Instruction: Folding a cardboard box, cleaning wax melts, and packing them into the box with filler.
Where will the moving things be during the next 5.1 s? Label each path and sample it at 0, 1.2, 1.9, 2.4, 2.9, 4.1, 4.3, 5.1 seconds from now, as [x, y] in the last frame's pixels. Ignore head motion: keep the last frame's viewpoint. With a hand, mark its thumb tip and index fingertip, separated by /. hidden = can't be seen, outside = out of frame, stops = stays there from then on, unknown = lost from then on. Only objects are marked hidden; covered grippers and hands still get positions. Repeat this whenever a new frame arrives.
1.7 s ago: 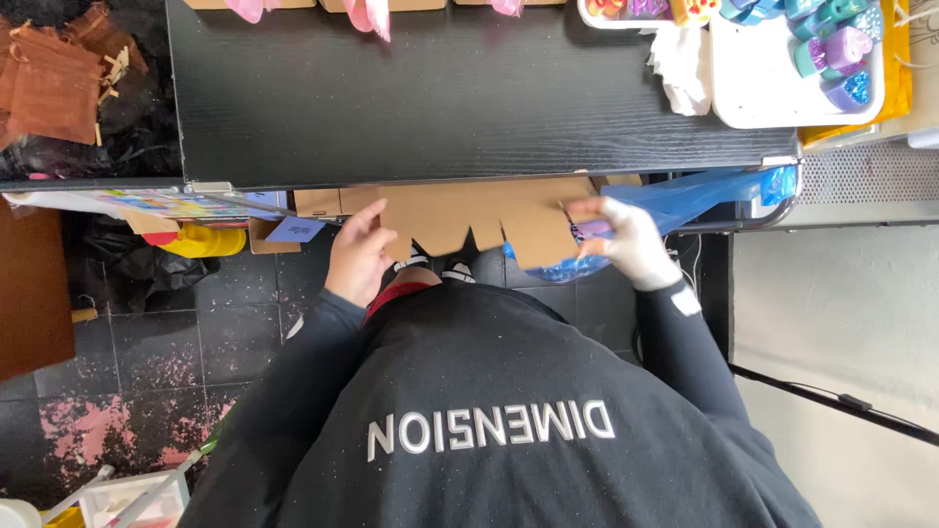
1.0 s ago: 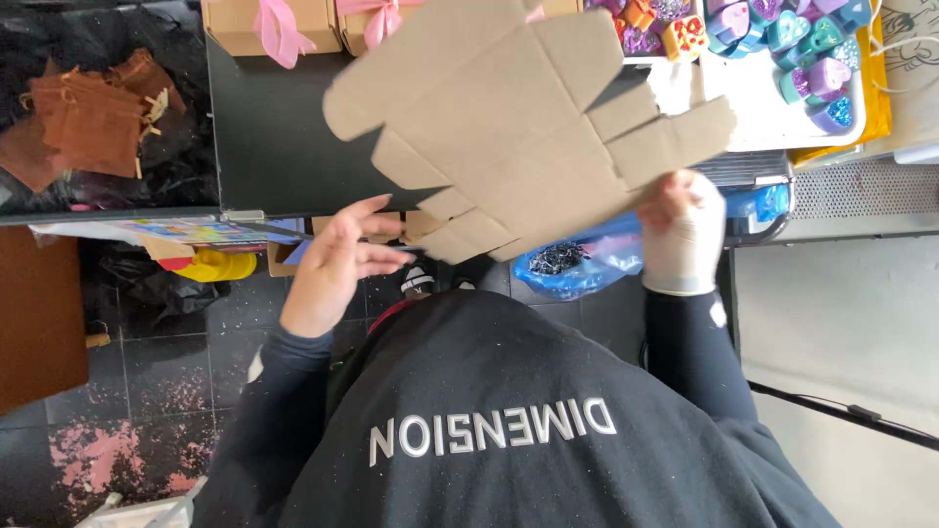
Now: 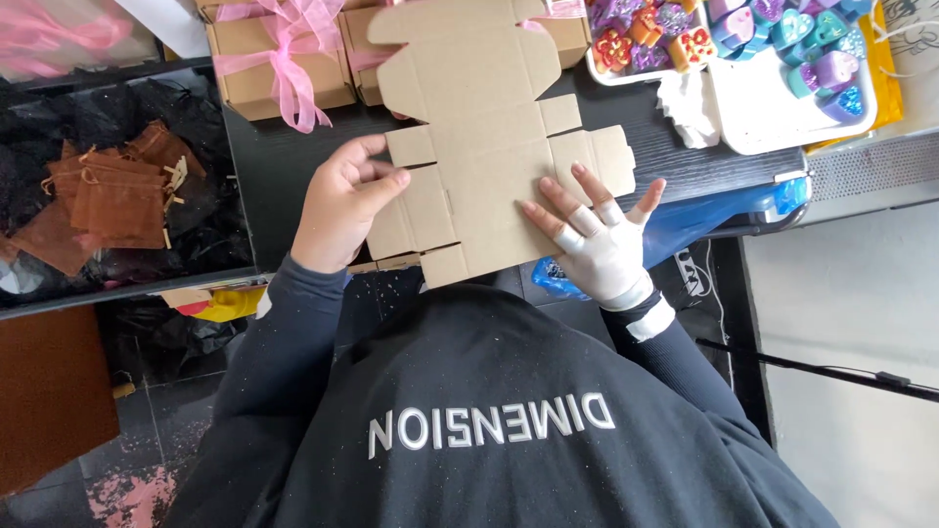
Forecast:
brown cardboard box blank: [484, 154] [495, 144] [497, 146] [495, 138] [624, 86] [475, 142] [476, 139] [501, 159]
left hand: [402, 176]/[395, 145] [466, 229]/[466, 218] [462, 212]/[473, 222] [453, 225]/[460, 239] [489, 227]/[367, 154] [550, 192]/[540, 139] [537, 181]/[540, 156] [501, 92]/[425, 84]
right hand: [554, 235]/[524, 206] [545, 230]/[560, 197] [557, 206]/[551, 177] [572, 229]/[563, 212] [672, 192]/[694, 199] [569, 188]/[544, 174] [569, 196]/[551, 173] [583, 231]/[564, 199]

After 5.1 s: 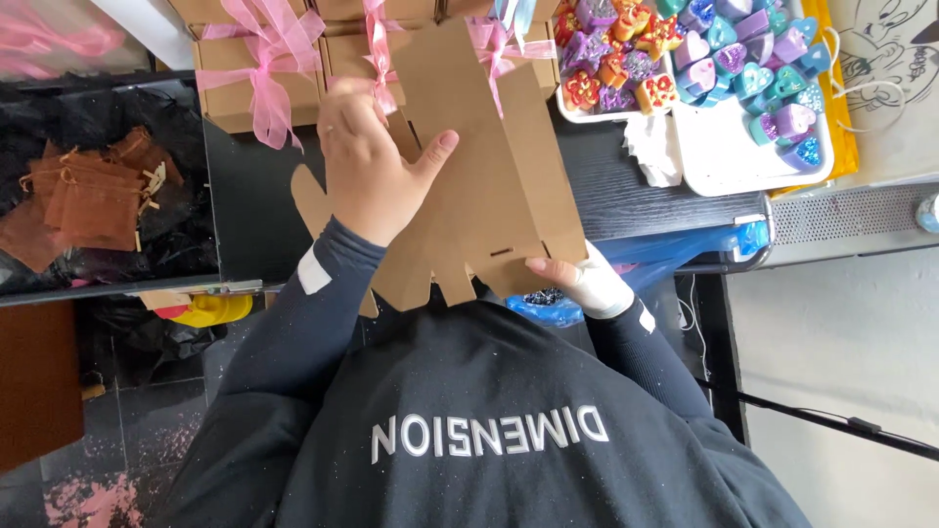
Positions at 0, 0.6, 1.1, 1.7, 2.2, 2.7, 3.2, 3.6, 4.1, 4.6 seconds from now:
brown cardboard box blank: [455, 191] [460, 218] [461, 216] [463, 216] [530, 183] [735, 106] [487, 144] [490, 145] [489, 149] [476, 151]
small cardboard cutout strip: hidden hidden [470, 152] [457, 129] [274, 169] [102, 206] [117, 209] stops
left hand: [451, 130]/[377, 119] [469, 138]/[416, 127] [452, 123]/[427, 137] [449, 122]/[406, 128] [136, 194]/[126, 194] [221, 175]/[169, 143] [351, 195]/[319, 167] [380, 215]/[375, 200] [457, 249]/[469, 237] [478, 248]/[478, 234]
right hand: [535, 263]/[522, 230] [600, 177]/[522, 181] [561, 166]/[512, 159] [552, 166]/[527, 162] [669, 176]/[652, 165] [707, 227]/[705, 198] [500, 241]/[474, 214] [488, 245]/[481, 227] [531, 253]/[530, 215] [562, 211]/[613, 147]

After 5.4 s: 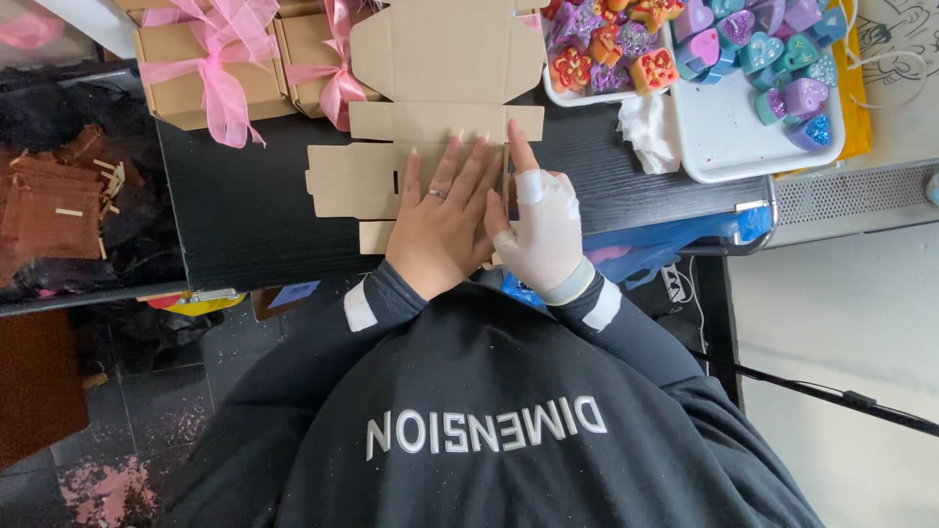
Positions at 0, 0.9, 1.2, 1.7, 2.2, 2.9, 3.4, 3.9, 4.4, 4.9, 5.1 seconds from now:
brown cardboard box blank: [445, 139] [438, 139] [434, 141] [436, 143] [437, 145] [464, 165] [467, 170] [461, 167] [477, 170] [466, 167] [468, 167]
left hand: [496, 223]/[498, 156] [501, 227]/[514, 172] [535, 237]/[525, 159] [535, 259]/[524, 162] [546, 256]/[526, 166] [393, 235]/[310, 178] [370, 222]/[342, 169] [398, 214]/[374, 141] [378, 223]/[355, 171] [381, 220]/[336, 163] [381, 220]/[352, 166]
right hand: [496, 198]/[516, 122] [539, 168]/[546, 135] [534, 179]/[537, 152] [531, 185]/[541, 143] [537, 186]/[554, 139] [570, 201]/[620, 158] [442, 269]/[430, 215] [437, 263]/[423, 210] [435, 273]/[411, 222] [422, 273]/[398, 223] [422, 275]/[400, 224]

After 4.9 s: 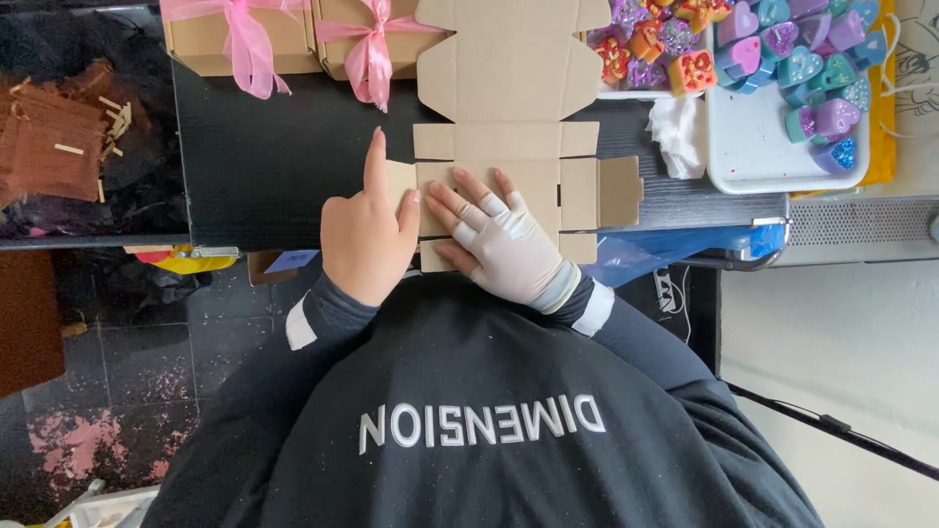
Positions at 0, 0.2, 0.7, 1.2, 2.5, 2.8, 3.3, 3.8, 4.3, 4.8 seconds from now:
brown cardboard box blank: [506, 150] [507, 151] [511, 153] [503, 151] [517, 158] [516, 169] [512, 164] [510, 161] [509, 159] [510, 174]
left hand: [412, 194]/[375, 130] [411, 195]/[390, 135] [409, 194]/[386, 136] [455, 168]/[413, 99] [469, 182]/[452, 116] [445, 176]/[428, 129] [449, 144]/[430, 106] [465, 150]/[464, 121] [455, 151]/[452, 123] [464, 149]/[457, 106]
right hand: [446, 253]/[429, 199] [445, 255]/[430, 201] [446, 254]/[433, 199] [457, 241]/[443, 211] [574, 177]/[593, 133] [655, 160]/[644, 140] [582, 144]/[614, 121] [566, 137]/[579, 127] [566, 141]/[573, 112] [558, 158]/[586, 97]

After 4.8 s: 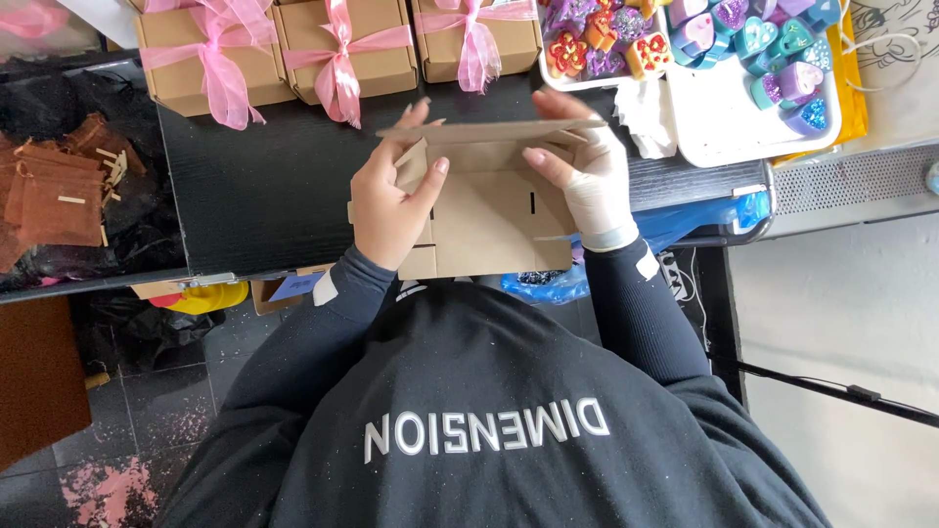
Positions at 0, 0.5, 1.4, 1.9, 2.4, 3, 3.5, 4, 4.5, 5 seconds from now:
brown cardboard box blank: [484, 179] [478, 198] [479, 205] [561, 146] [518, 144] [512, 137] [518, 139] [527, 146] [526, 155] [535, 163]
left hand: [437, 160]/[425, 120] [429, 141]/[403, 99] [434, 132]/[434, 111] [480, 292]/[486, 252] [464, 247]/[465, 243] [471, 268]/[425, 214] [459, 273]/[422, 221] [491, 238]/[466, 191] [479, 230]/[457, 185] [496, 243]/[484, 195]
right hand: [529, 158]/[547, 96] [551, 135]/[586, 80] [542, 158]/[536, 121] [683, 121]/[708, 78] [669, 179]/[611, 114] [524, 244]/[507, 204] [633, 217]/[561, 171] [535, 217]/[534, 194] [542, 217]/[539, 203] [525, 246]/[528, 177]

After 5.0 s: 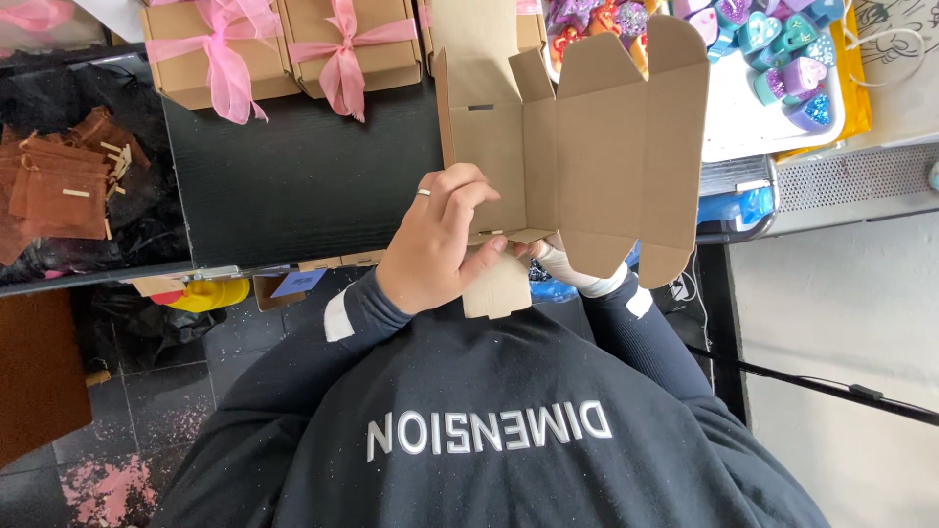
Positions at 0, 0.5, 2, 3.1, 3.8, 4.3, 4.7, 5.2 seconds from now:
brown cardboard box blank: [540, 161] [514, 156] [487, 134] [521, 132] [527, 133] [517, 140] [542, 149] [468, 221]
left hand: [500, 241]/[489, 193] [500, 236]/[490, 190] [488, 202]/[439, 122] [493, 225]/[489, 172] [516, 253]/[500, 168] [525, 268]/[502, 192] [510, 246]/[533, 224] [469, 239]/[474, 176]
right hand: [529, 245]/[533, 176] [507, 242]/[504, 213] [515, 293]/[509, 257] [594, 243]/[585, 159] [541, 183]/[567, 154] [531, 205]/[542, 164] [520, 194]/[505, 171] [489, 203]/[483, 157]

